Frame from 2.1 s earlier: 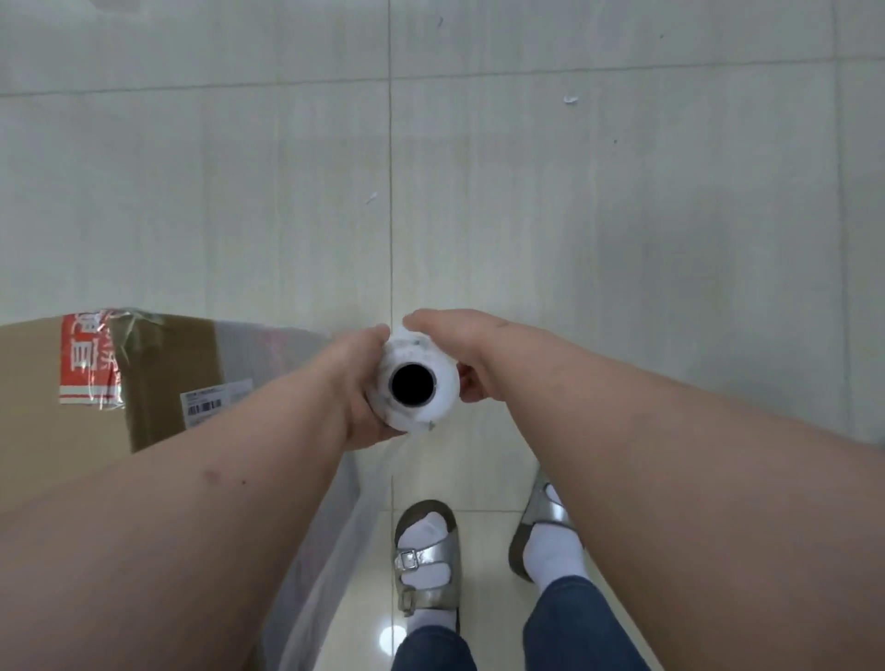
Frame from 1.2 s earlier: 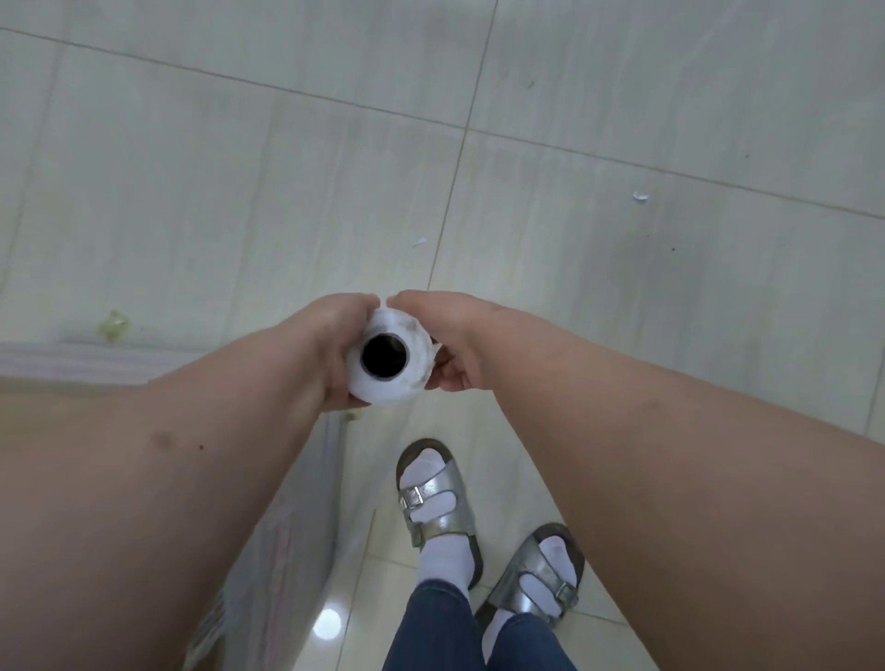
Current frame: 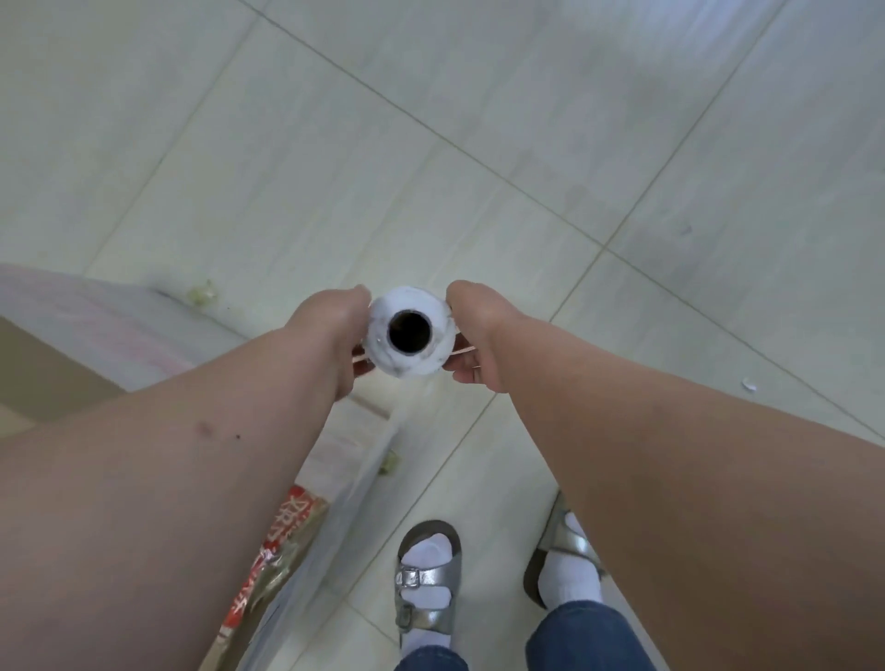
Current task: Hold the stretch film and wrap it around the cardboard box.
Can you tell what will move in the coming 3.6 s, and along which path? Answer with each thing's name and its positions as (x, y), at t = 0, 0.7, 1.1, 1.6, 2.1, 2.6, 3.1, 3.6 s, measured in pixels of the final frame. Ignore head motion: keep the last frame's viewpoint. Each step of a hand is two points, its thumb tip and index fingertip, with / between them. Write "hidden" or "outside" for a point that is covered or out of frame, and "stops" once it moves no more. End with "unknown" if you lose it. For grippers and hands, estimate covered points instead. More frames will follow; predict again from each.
roll of clear stretch film: (409, 332) (334, 262) (304, 250) (243, 225) (173, 188) (129, 180) (53, 168) outside
left hand: (368, 288)/(381, 309) (307, 199)/(319, 227) (280, 214)/(313, 232) (196, 207)/(231, 226) (119, 146)/(140, 170) (94, 152)/(139, 172) outside/(60, 178) outside
right hand: (451, 313)/(438, 328) (365, 229)/(360, 261) (273, 205)/(292, 218) (264, 176)/(275, 198) (185, 150)/(204, 190) (73, 151)/(116, 173) (47, 122)/(80, 150) (14, 108)/(33, 132)

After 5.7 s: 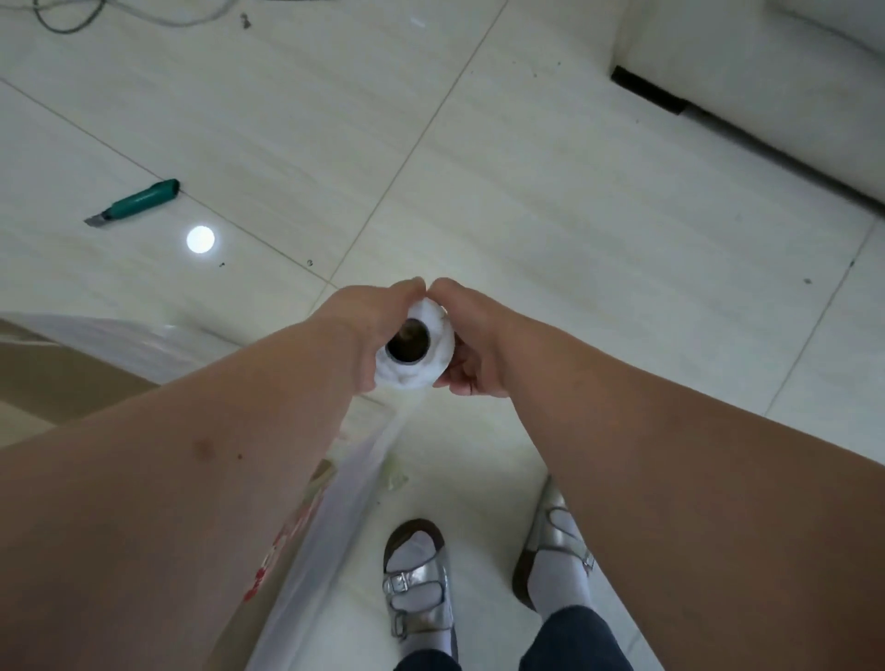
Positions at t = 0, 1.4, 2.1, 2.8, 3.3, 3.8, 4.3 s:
roll of clear stretch film: (411, 343) (283, 250) (200, 212) (141, 200) (94, 194) outside outside
left hand: (420, 286)/(416, 318) (249, 213)/(275, 237) (159, 185)/(189, 198) (83, 179)/(136, 199) (9, 187)/(76, 229) outside outside
right hand: (431, 312)/(419, 344) (258, 209)/(277, 227) (175, 173)/(202, 197) (104, 169)/(141, 183) (73, 155)/(87, 165) outside/(15, 192) outside

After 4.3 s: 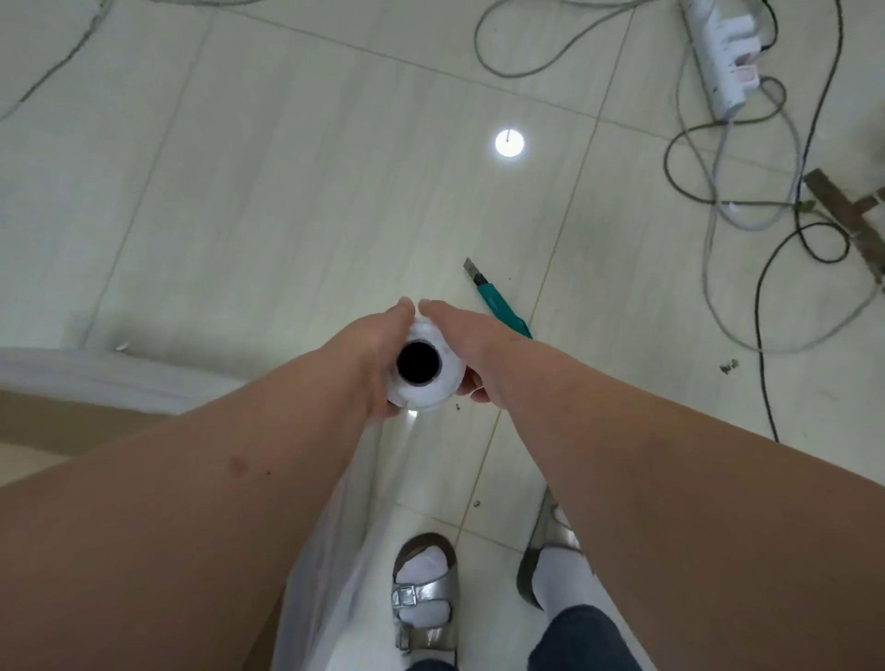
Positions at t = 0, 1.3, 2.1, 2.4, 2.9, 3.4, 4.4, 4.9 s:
roll of clear stretch film: (419, 362) (301, 222) (215, 182) (211, 231) (115, 198) (64, 217) outside outside
left hand: (413, 302)/(429, 341) (263, 158)/(283, 190) (170, 126)/(197, 165) (174, 183)/(214, 223) (54, 178)/(83, 188) (14, 214)/(61, 218) outside outside
right hand: (425, 310)/(432, 350) (307, 195)/(305, 240) (215, 147)/(224, 185) (173, 174)/(209, 204) (101, 163)/(116, 191) (10, 187)/(66, 215) outside outside

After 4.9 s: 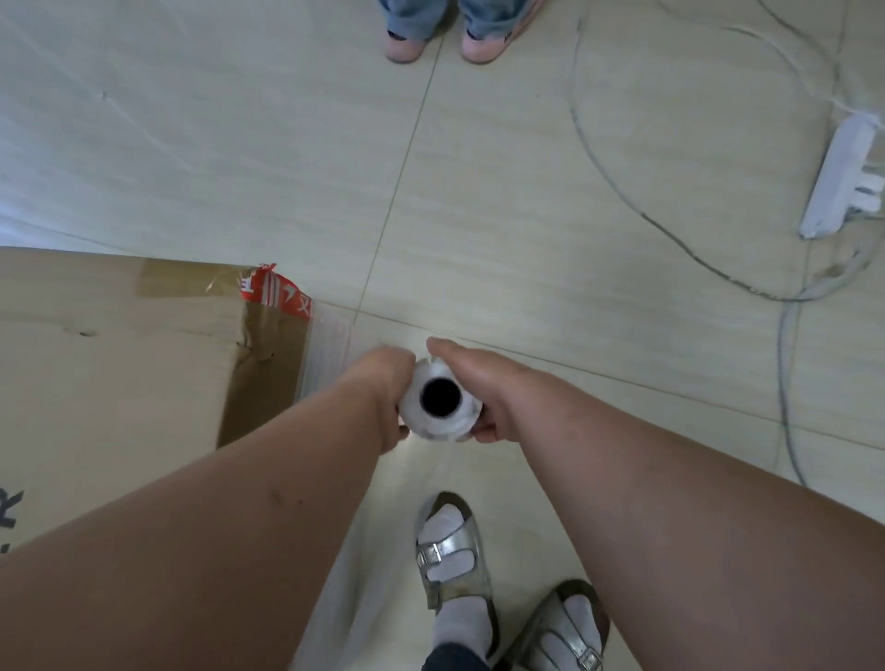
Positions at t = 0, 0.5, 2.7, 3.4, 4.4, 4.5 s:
roll of clear stretch film: (440, 398) (412, 332) (261, 190) (190, 184) (46, 176) (35, 177)
left hand: (416, 366)/(429, 378) (394, 283)/(407, 313) (225, 162)/(233, 160) (142, 154)/(185, 182) outside/(6, 162) outside
right hand: (428, 342)/(433, 389) (412, 277)/(423, 327) (240, 159)/(270, 197) (209, 152)/(235, 188) (44, 151)/(79, 174) (34, 149)/(69, 166)

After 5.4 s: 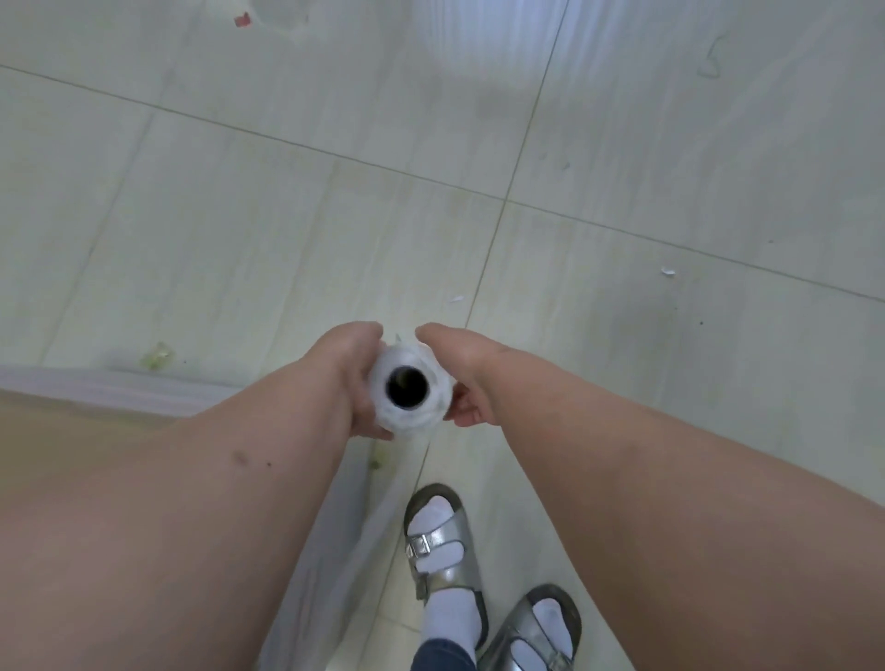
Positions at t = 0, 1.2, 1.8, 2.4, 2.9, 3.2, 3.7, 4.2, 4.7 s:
roll of clear stretch film: (408, 386) (316, 269) (300, 267) (175, 239) (107, 212) (97, 225) (28, 215) outside outside
left hand: (387, 338)/(403, 361) (289, 225)/(304, 241) (272, 271)/(295, 270) (131, 221)/(150, 236) (65, 183)/(104, 209) (52, 225)/(90, 242) outside outside/(1, 240) outside
right hand: (420, 338)/(423, 373) (286, 221)/(325, 263) (246, 225)/(281, 253) (193, 193)/(197, 211) (108, 187)/(104, 183) (103, 184)/(103, 187) (27, 189)/(47, 199) outside outside

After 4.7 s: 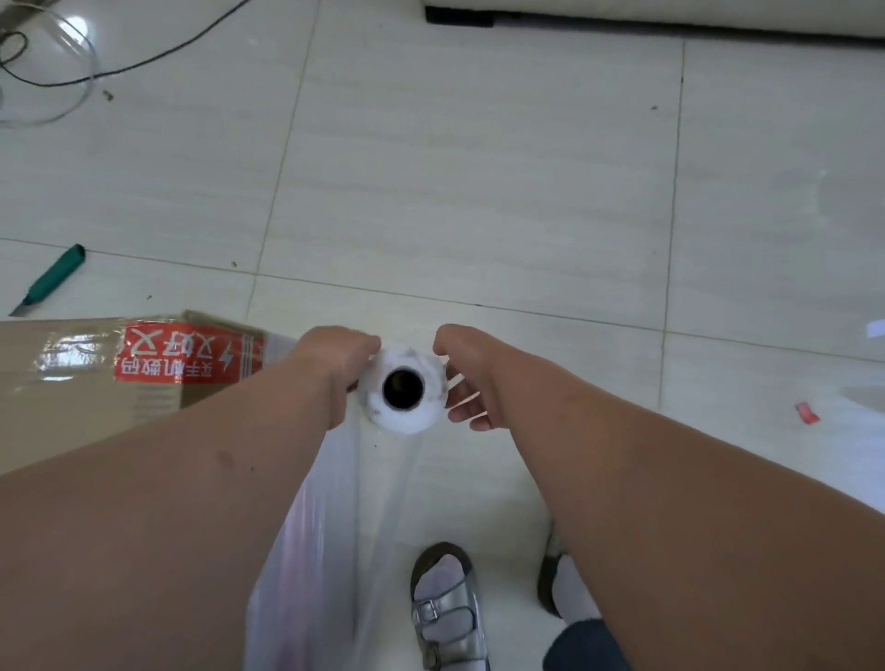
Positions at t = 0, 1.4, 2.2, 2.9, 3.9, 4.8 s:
roll of clear stretch film: (404, 389) (332, 257) (271, 195) (216, 176) (72, 191) (27, 211)
left hand: (382, 343)/(379, 353) (319, 200)/(325, 217) (215, 163)/(228, 181) (168, 158)/(181, 159) (7, 168)/(55, 187) outside/(9, 232)
right hand: (439, 358)/(439, 385) (361, 234)/(354, 257) (283, 164)/(279, 177) (190, 148)/(202, 152) (53, 169)/(78, 189) (1, 187)/(2, 191)

